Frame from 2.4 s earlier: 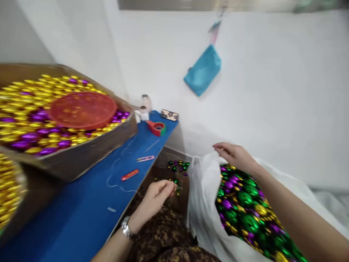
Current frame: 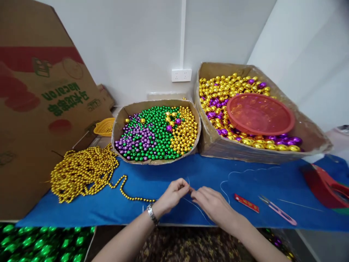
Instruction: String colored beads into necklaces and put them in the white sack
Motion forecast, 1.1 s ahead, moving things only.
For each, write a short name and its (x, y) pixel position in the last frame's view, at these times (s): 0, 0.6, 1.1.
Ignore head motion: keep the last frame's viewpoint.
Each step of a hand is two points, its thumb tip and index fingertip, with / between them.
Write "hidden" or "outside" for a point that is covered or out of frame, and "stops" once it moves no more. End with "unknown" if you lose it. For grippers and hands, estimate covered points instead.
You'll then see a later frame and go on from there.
thin white string: (210, 215) (204, 204) (221, 193)
left hand: (192, 185)/(189, 190) (184, 187)/(183, 190) (184, 187)/(184, 192)
right hand: (195, 198)/(192, 198) (195, 186)/(195, 193) (188, 194)/(182, 194)

